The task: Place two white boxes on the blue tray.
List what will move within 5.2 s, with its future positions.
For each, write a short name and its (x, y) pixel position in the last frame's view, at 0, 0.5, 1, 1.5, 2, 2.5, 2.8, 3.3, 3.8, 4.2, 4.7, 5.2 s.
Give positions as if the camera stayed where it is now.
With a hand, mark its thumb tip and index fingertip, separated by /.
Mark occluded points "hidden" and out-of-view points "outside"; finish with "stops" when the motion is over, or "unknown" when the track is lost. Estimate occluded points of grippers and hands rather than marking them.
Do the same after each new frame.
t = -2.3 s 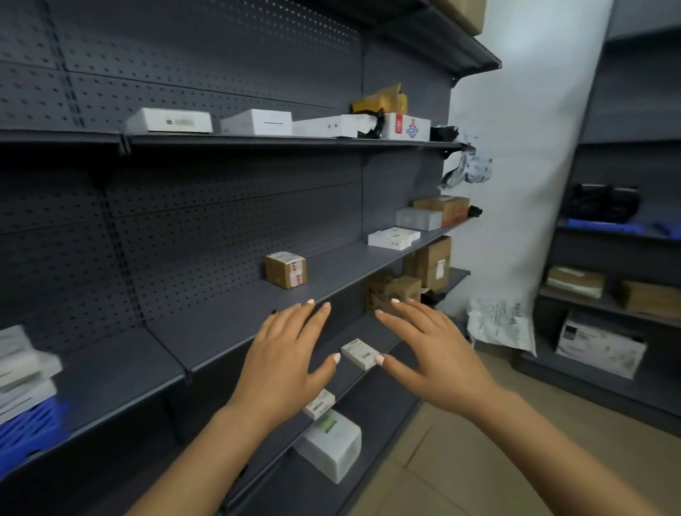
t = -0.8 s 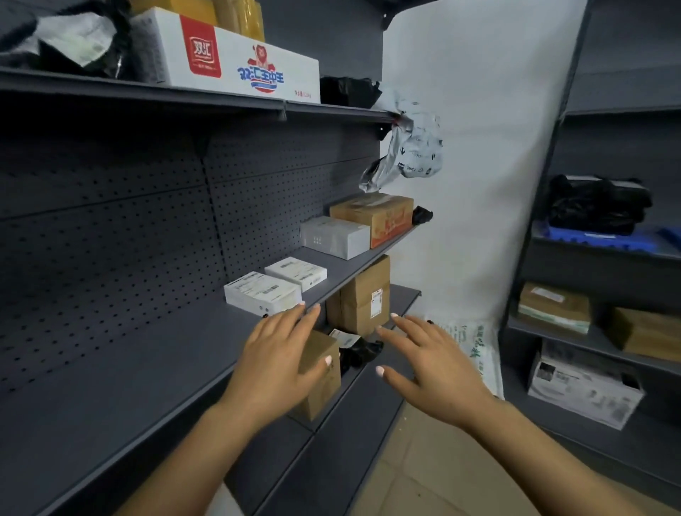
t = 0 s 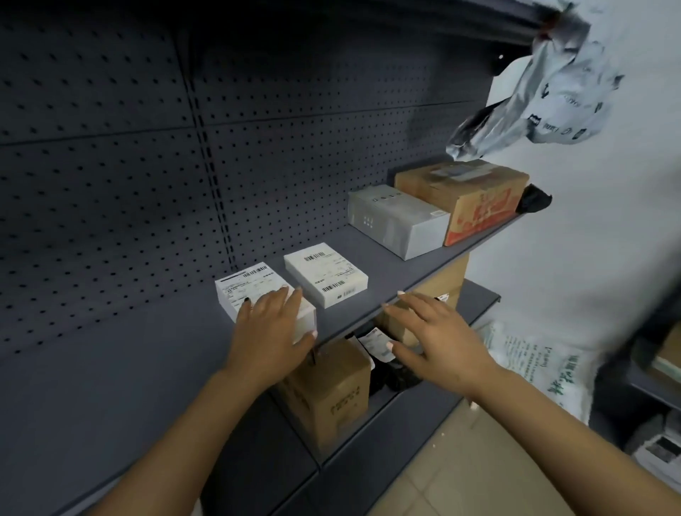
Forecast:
white box with red-striped label: (262, 299) (262, 299) (262, 299) (259, 301) (148, 392) hidden hidden hidden hidden hidden hidden hidden
flat white box with two barcodes: (326, 273) (326, 273) (326, 273) (327, 266) (266, 294) outside hidden hidden hidden hidden hidden hidden
left hand: (313, 327)/(299, 283) (325, 302)/(289, 275) (318, 308)/(287, 298) (320, 311)/(287, 294) (250, 403)/(192, 372) unknown
right hand: (388, 342)/(386, 312) (334, 287)/(324, 263) (322, 297)/(311, 267) (327, 300)/(312, 266) (292, 355)/(261, 312) unknown

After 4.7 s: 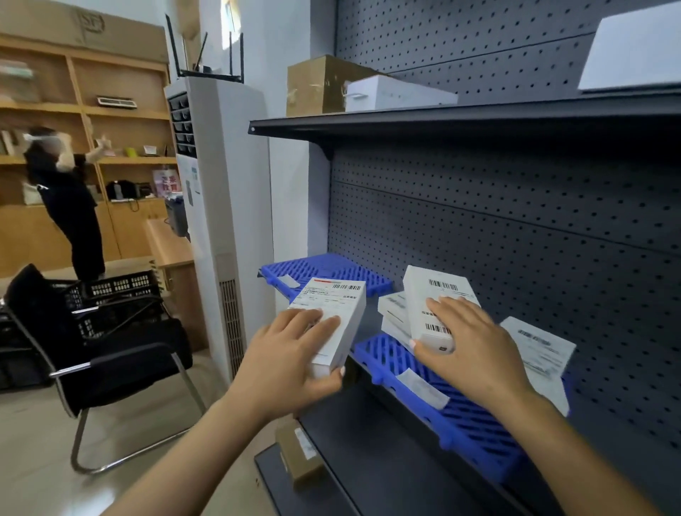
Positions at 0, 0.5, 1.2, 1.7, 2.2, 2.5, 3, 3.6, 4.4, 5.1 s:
white box with red-striped label: (327, 321) (336, 281) (340, 271) (319, 260) (315, 252) (319, 260) (322, 260) (309, 257) stops
flat white box with two barcodes: (442, 307) (428, 298) (441, 297) stops
left hand: (344, 368)/(335, 319) (334, 304)/(338, 274) (319, 285)/(334, 261) (300, 274)/(310, 251) (295, 259)/(307, 244) (297, 266)/(311, 253) (300, 265)/(314, 253) (309, 241)/(323, 221) (372, 196)/(402, 153) (428, 125)/(478, 62)
right hand: (412, 337)/(428, 294) (391, 306)/(407, 278) (342, 293)/(359, 258) (303, 285)/(311, 247) (293, 268)/(304, 239) (294, 270)/(309, 248) (299, 270)/(311, 249) (306, 253)/(317, 224) (373, 227)/(398, 165) (544, 76)/outside

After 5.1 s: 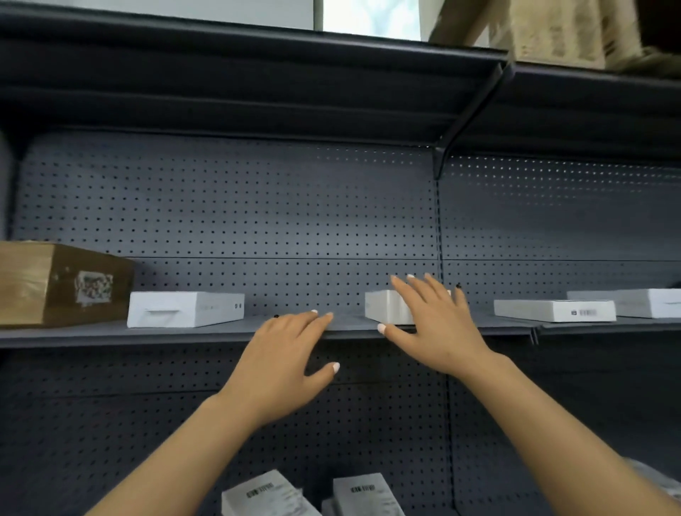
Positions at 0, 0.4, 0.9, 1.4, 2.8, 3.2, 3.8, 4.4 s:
thick white box with barcode label: (396, 306) (397, 298) (333, 296) (314, 291) (298, 355) (211, 467) outside outside
white box with hang tab: (185, 309) (185, 309) (185, 309) (185, 309) (108, 374) outside outside outside
left hand: (337, 364)/(333, 305) (337, 366)/(328, 318) (267, 355)/(258, 308) (215, 316)/(200, 275) (88, 473)/(86, 397) outside outside outside
right hand: (380, 320)/(393, 272) (379, 317)/(395, 298) (303, 348)/(318, 304) (269, 333)/(287, 293) (238, 457)/(265, 396) outside outside outside

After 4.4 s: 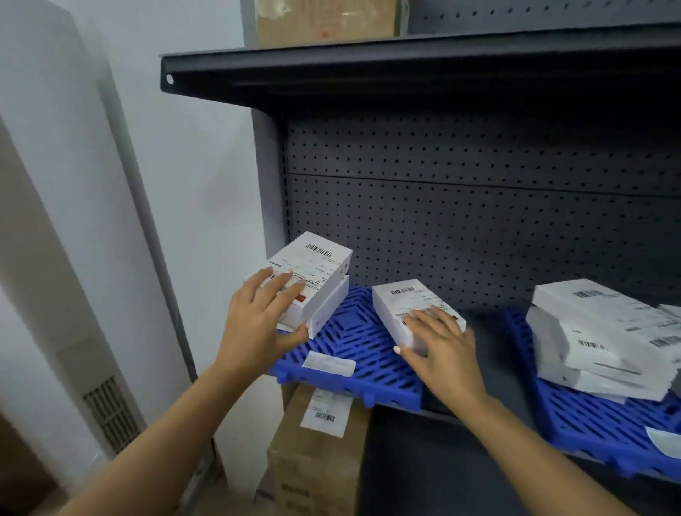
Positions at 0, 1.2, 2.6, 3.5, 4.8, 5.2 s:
thick white box with barcode label: (416, 314) (400, 306) stops
white box with hang tab: (304, 276) (319, 272) stops
left hand: (306, 328)/(297, 285) (352, 298)/(353, 250) unknown
right hand: (397, 345)/(406, 317) (403, 313)/(413, 278) unknown

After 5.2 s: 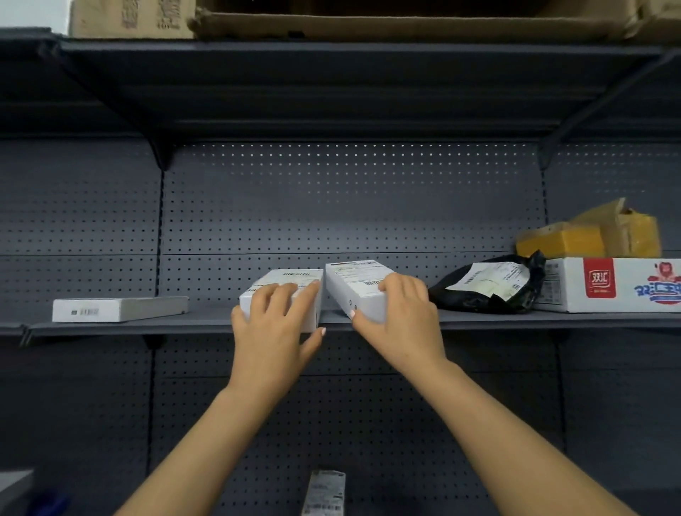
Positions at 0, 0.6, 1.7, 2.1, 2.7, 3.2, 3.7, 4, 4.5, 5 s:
thick white box with shipping label: (283, 297) (239, 327) hidden outside outside outside outside outside outside outside
white box with red-marked label: (364, 288) (363, 323) outside outside outside outside outside outside outside outside
left hand: (320, 333)/(308, 287) (280, 391)/(264, 344) unknown
right hand: (355, 309)/(379, 288) (355, 384)/(360, 343) outside outside outside outside outside outside outside outside

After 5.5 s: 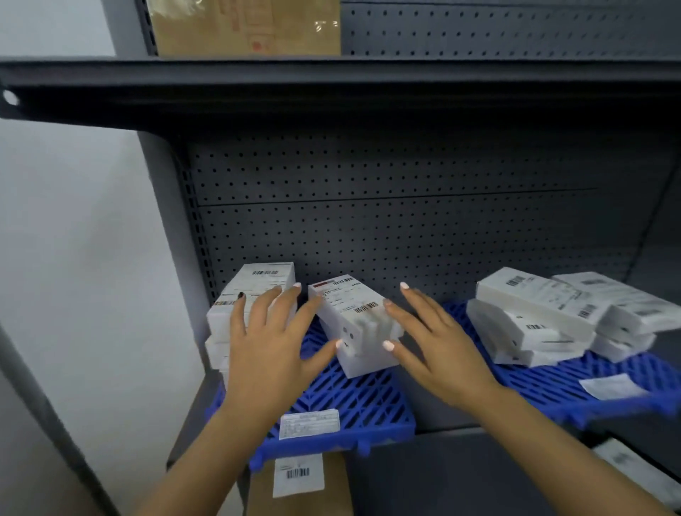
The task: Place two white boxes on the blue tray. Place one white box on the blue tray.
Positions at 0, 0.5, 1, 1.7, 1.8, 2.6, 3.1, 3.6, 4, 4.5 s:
left hand: (335, 340)/(313, 300) (616, 341)/(590, 284) outside outside outside outside outside outside outside outside
right hand: (389, 341)/(386, 300) outside outside outside outside outside outside outside outside outside

